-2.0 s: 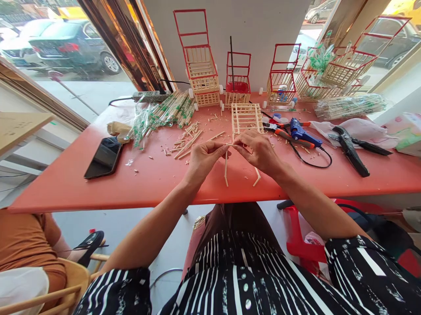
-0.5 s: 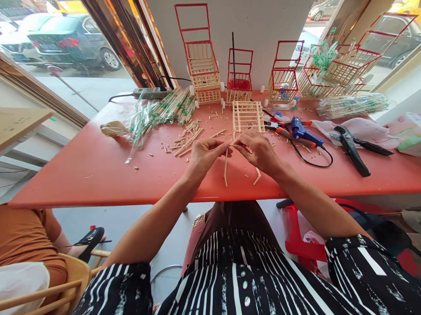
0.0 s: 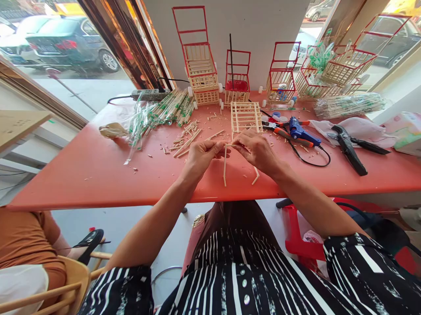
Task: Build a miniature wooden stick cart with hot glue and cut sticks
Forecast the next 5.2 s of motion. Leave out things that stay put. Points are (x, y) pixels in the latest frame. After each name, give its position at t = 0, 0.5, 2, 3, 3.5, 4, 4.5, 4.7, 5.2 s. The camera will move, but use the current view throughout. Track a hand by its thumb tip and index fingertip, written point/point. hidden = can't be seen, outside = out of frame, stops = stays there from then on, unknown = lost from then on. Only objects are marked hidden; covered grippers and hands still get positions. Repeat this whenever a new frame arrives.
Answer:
bent wooden stick with crossbar: (225, 163) (225, 163) (222, 163) (221, 162) (220, 159) stops
blue hot glue gun: (298, 130) (298, 130) (298, 130) (298, 130) (290, 133) (281, 137) (268, 142) stops
left hand: (231, 141)/(228, 148) (232, 145)/(227, 145) (227, 143)/(223, 148) (226, 143)/(222, 147) (222, 140)/(220, 144) (221, 138)/(218, 141) stops
right hand: (232, 145)/(234, 150) (230, 146)/(232, 151) (235, 139)/(234, 140) (295, 120)/(296, 115) unknown

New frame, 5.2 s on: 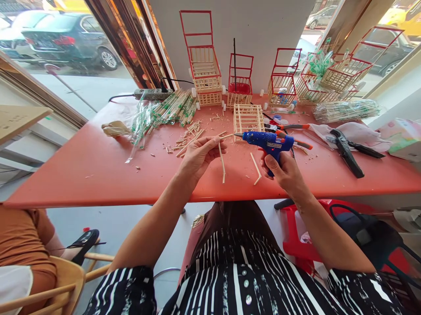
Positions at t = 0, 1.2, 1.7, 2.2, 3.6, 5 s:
bent wooden stick: (257, 168) (257, 168) (257, 168) (257, 168) (259, 168) (244, 159)
blue hot glue gun: (270, 144) (269, 145) (268, 145) (279, 135) (295, 134) (295, 134)
right hand: (264, 155)/(263, 164) (263, 155)/(266, 166) (262, 155)/(260, 163) (280, 150)/(280, 125) (251, 157)/(258, 162) (235, 143)/(242, 149)

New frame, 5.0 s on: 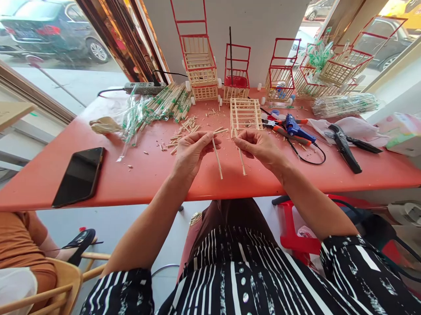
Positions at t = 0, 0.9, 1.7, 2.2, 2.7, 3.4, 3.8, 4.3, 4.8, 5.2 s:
left hand: (215, 132)/(213, 136) (218, 133)/(217, 138) (220, 134)/(218, 139) (221, 134)/(218, 140) (221, 134)/(219, 140) (223, 135)/(219, 141) (223, 136)/(220, 141) stops

